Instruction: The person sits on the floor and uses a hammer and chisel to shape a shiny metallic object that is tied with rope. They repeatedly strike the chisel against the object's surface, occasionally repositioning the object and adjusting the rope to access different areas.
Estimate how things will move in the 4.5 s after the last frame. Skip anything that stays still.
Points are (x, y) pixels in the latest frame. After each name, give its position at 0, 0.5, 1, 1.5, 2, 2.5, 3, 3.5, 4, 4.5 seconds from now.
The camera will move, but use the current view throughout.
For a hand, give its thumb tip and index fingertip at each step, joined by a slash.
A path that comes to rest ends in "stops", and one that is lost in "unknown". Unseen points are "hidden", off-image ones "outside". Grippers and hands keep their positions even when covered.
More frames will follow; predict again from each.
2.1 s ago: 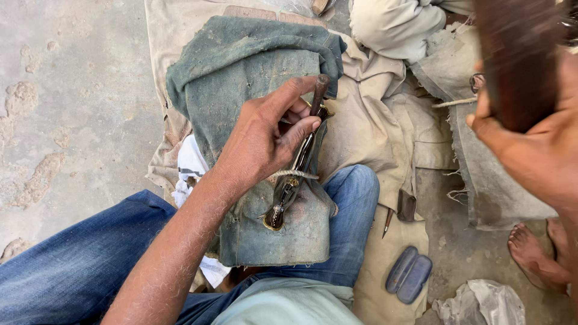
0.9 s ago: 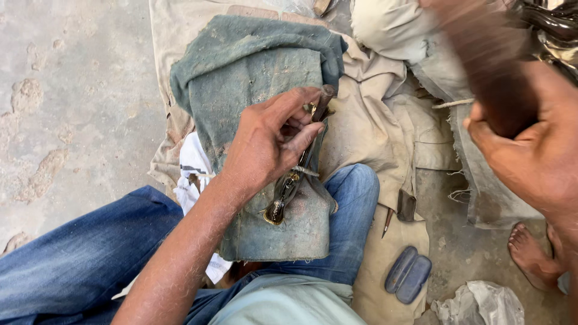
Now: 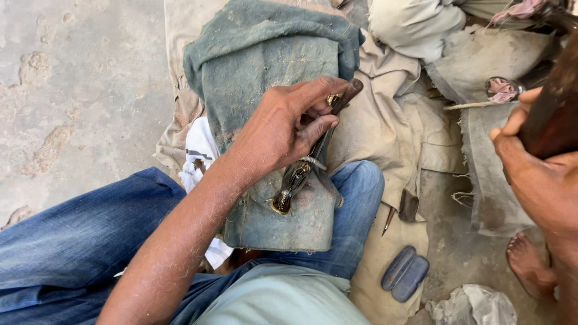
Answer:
wooden striking stick: (555, 104) (460, 79) (534, 75) (481, 81) (475, 98) (441, 95) (438, 105) (416, 89) (464, 95) (430, 95)
dark steel chisel: (341, 102) (333, 100) (343, 107) (340, 103) (343, 110) (334, 102) (339, 110) (322, 104) (331, 111) (327, 108)
left hand: (333, 124)/(344, 85) (330, 119)/(336, 78) (334, 125)/(347, 89) (330, 125)/(340, 88) (329, 128)/(350, 90) (325, 126)/(334, 91) (324, 128)/(341, 89) (317, 130)/(318, 99) (320, 134)/(334, 98) (320, 134)/(324, 98)
right hand: (484, 122)/(501, 93) (491, 132)/(487, 96) (481, 129)/(493, 99) (479, 120)/(481, 97) (478, 135)/(477, 112) (475, 137)/(464, 112) (468, 148)/(456, 123) (460, 130)/(446, 105) (463, 131)/(465, 105) (464, 133)/(446, 106)

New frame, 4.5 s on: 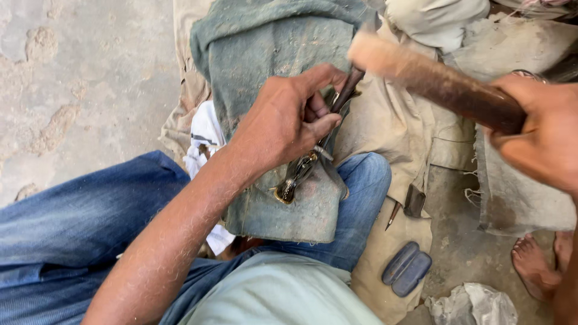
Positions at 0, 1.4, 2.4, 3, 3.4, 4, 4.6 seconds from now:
wooden striking stick: (450, 88) (441, 112) outside (571, 118) (451, 108) (496, 76) (488, 84)
dark steel chisel: (344, 95) (341, 110) (353, 75) (357, 78) (354, 80) (348, 78) (359, 77)
left hand: (334, 123)/(342, 84) (331, 131)/(346, 101) (351, 89)/(359, 56) (348, 93)/(364, 61) (351, 89)/(362, 64) (352, 89)/(358, 59) (354, 88)/(367, 57)
right hand: (483, 131)/(467, 102) (488, 158)/(475, 117) (505, 119)/(524, 108) (509, 119)/(543, 96) (464, 156)/(482, 128) (477, 135)/(506, 125) (467, 144)/(490, 118)

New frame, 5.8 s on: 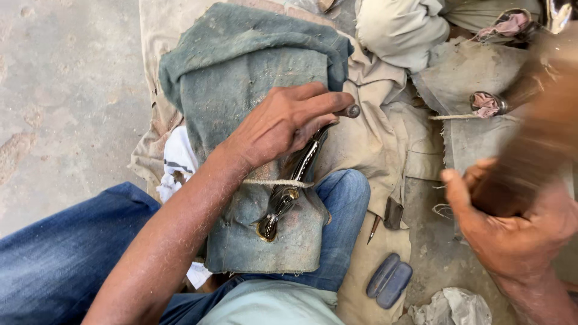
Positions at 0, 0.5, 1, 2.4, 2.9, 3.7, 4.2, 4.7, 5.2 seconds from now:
wooden striking stick: (537, 140) (513, 116) (416, 140) (470, 55) (456, 72) (399, 71) (377, 92) (379, 84) (395, 104)
dark steel chisel: (343, 113) (337, 100) (330, 88) (322, 90) (326, 98) (316, 92) (323, 97) (321, 93) (328, 96)
left hand: (332, 122)/(346, 102) (335, 111)/(345, 83) (329, 103)/(332, 85) (316, 114)/(321, 77) (316, 116)/(329, 84) (313, 112)/(321, 74) (310, 120)/(328, 83) (313, 118)/(323, 84) (316, 117)/(330, 86)
right hand: (434, 168)/(470, 158) (450, 186)/(478, 162) (409, 188)/(428, 175) (448, 92)/(457, 70) (445, 118)/(460, 102) (435, 119)/(428, 85) (418, 130)/(409, 101) (427, 132)/(415, 107) (432, 148)/(425, 117)

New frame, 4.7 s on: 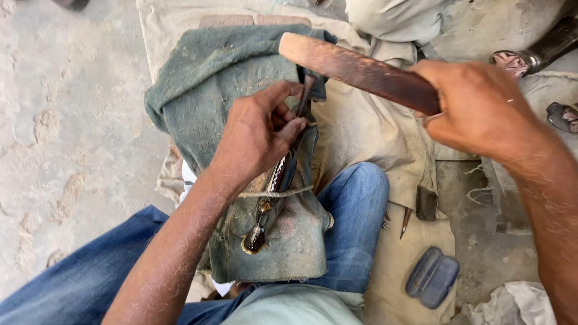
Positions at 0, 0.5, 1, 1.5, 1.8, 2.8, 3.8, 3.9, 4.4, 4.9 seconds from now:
wooden striking stick: (372, 77) (394, 94) (487, 67) (394, 111) (427, 160) (390, 235) (436, 232) (386, 222) (400, 222) (426, 203)
dark steel chisel: (303, 99) (311, 100) (309, 103) (310, 101) (287, 162) hidden (290, 212) (290, 211) (288, 208) (286, 204)
left hand: (300, 125)/(303, 90) (303, 124)/(311, 90) (302, 126)/(308, 89) (302, 121)/(309, 88) (287, 188)/(280, 153) (283, 222)/(279, 210) (286, 218)/(285, 208) (285, 215)/(283, 206) (285, 215)/(283, 198) (284, 220)/(278, 202)
right hand: (434, 118)/(417, 92) (444, 134)/(430, 102) (436, 90)/(457, 49) (443, 155)/(435, 130) (405, 203)/(412, 180) (456, 264)/(466, 256) (446, 247)/(473, 243) (461, 242)/(470, 240) (462, 243)/(487, 234) (438, 231)/(463, 214)

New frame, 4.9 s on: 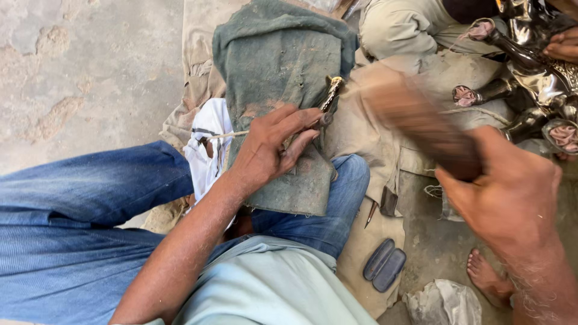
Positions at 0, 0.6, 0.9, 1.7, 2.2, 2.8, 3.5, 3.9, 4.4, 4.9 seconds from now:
wooden striking stick: (429, 129) (398, 138) (395, 147) (430, 123) (503, 97) (448, 112) (416, 130) (378, 154) (376, 152) (413, 141)
dark steel chisel: (321, 121) (307, 125) (308, 125) (309, 127) (312, 119) (305, 124) (306, 135) (301, 136) (295, 138) (290, 140)
left hand: (311, 138)/(317, 115) (313, 133)/(316, 104) (313, 138)/(321, 115) (308, 142)/(313, 114) (309, 138)/(310, 109) (304, 140)/(304, 119) (302, 145)/(305, 126) (294, 146)/(294, 131) stops
right hand: (432, 152)/(452, 136) (434, 161)/(455, 146) (427, 164)/(442, 156) (429, 156)/(451, 150) (430, 149)/(453, 147) (423, 153)/(443, 151) (420, 157)/(441, 145) (424, 168)/(435, 157) (410, 164)/(431, 154) (407, 159)/(425, 148)

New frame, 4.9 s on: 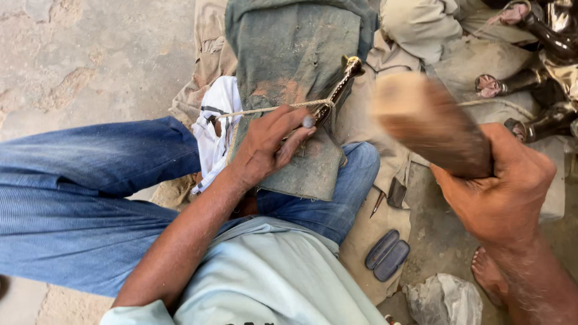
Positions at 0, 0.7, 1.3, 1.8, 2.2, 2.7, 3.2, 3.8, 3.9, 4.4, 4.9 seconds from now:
wooden striking stick: (438, 128) (397, 147) (411, 165) (392, 167) (407, 166) (401, 159) hidden hidden hidden hidden hidden
dark steel chisel: (305, 124) hidden hidden hidden hidden (277, 80) (295, 92) (276, 96) (274, 100) (266, 100) (257, 111)
shiny brass ornament: (325, 108) (325, 108) (325, 108) (325, 108) (325, 108) (325, 108) (324, 91) (312, 107) (311, 110) (312, 116) (317, 128)
thin pale rope: (289, 107) (289, 107) (289, 107) (289, 107) (289, 107) (289, 107) (289, 107) (315, 105) (312, 106) (314, 116) (313, 137)
left hand: (307, 134)/(308, 118) (295, 139)/(299, 124) (300, 145)/(298, 129) (299, 155)/(301, 133) (290, 147)/(300, 137) (288, 92)/(281, 80) (313, 106)/(305, 88) (278, 97)/(274, 98) (278, 102)/(273, 101) (285, 110)/(284, 100) (278, 135)/(280, 122)
right hand: (430, 148)/(451, 136) (433, 145)/(449, 141) (432, 167)/(443, 161) (431, 163)/(449, 160) (425, 167)/(433, 164) (376, 177)/(395, 167) (344, 138)/(346, 128) (333, 118)/(348, 94) (328, 122)/(344, 96) (320, 141)/(340, 112) (318, 165)/(353, 133)

